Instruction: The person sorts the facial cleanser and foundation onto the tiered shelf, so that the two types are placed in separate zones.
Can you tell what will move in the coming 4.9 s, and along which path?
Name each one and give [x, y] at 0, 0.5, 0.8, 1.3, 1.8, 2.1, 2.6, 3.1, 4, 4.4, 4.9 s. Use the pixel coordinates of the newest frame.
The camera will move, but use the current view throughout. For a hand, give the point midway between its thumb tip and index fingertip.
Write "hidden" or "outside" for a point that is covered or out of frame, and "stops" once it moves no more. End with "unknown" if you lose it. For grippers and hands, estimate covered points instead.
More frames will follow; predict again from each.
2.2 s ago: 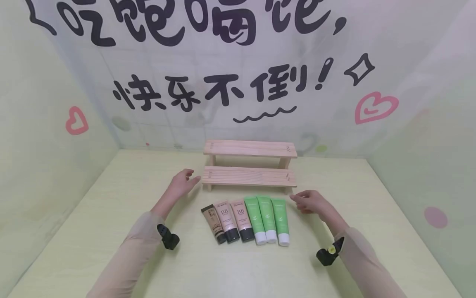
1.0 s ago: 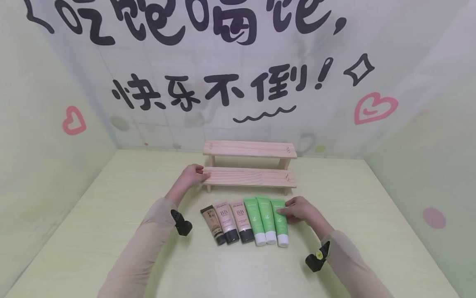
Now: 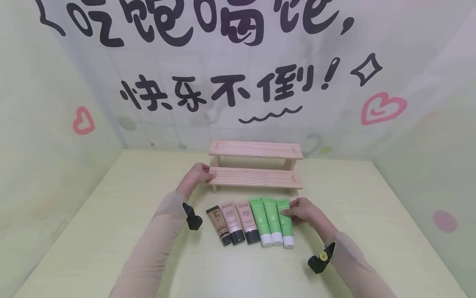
green facial cleanser tube with white cap: [286, 222] [291, 220] [289, 215] [282, 203] [276, 189] [273, 185] [267, 179] [258, 172] [246, 152] [241, 144] [238, 136]
right hand: [287, 213] [290, 210] [288, 205] [282, 192] [277, 180] [274, 175] [268, 169] [259, 162] [246, 143] [243, 135] [240, 127]

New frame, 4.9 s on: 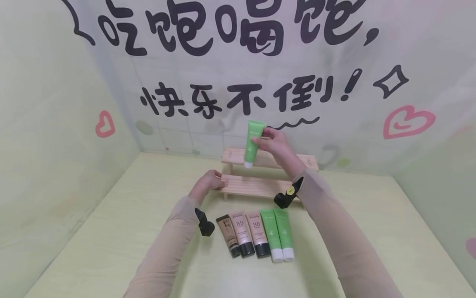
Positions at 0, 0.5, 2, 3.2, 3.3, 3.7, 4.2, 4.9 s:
green facial cleanser tube with white cap: [252, 144] [247, 138] [240, 138] stops
right hand: [255, 135] [249, 130] [241, 132] [262, 145] [263, 147] [265, 153] [271, 164] [280, 184]

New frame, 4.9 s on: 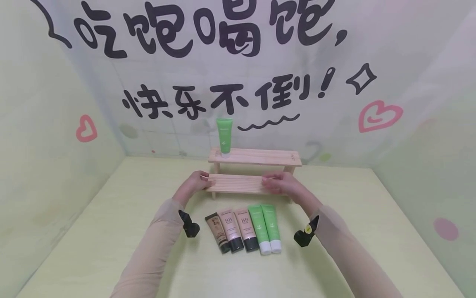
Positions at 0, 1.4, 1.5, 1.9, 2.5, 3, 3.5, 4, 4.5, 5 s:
right hand: [264, 180] [277, 205] [277, 206] [274, 212] [270, 218] [270, 219] [270, 218] [271, 218] [271, 217] [270, 213]

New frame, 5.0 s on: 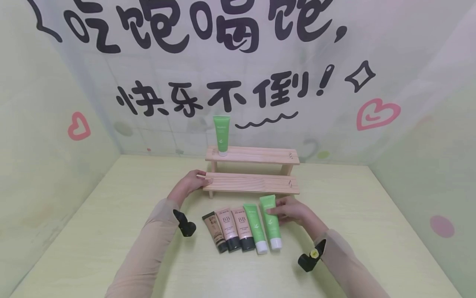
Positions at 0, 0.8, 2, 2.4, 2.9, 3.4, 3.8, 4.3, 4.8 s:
green facial cleanser tube with white cap: [272, 222] [271, 208] [266, 186] [264, 177] [262, 163] [259, 154] [259, 148] [260, 141] [258, 137]
right hand: [268, 212] [269, 198] [267, 175] [264, 166] [263, 153] [261, 144] [261, 137] [262, 131] [261, 127]

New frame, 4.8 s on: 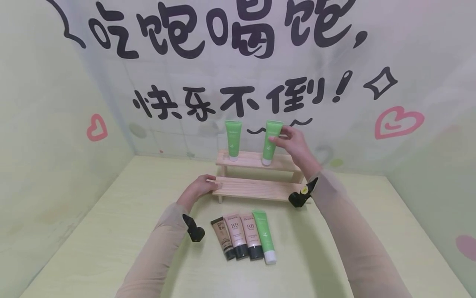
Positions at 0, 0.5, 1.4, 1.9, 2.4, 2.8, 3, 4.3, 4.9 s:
right hand: [273, 133] [271, 134] [272, 135] [272, 135] [274, 143] [278, 150] [280, 153] [281, 180] [276, 194]

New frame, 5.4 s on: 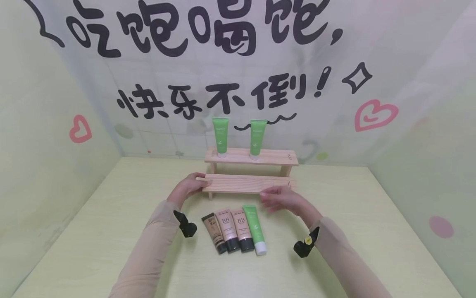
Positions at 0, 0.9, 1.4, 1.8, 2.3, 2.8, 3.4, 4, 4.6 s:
right hand: [262, 196] [259, 211] [255, 213] [253, 217] [252, 220] [252, 219] [254, 218] [254, 218] [258, 216]

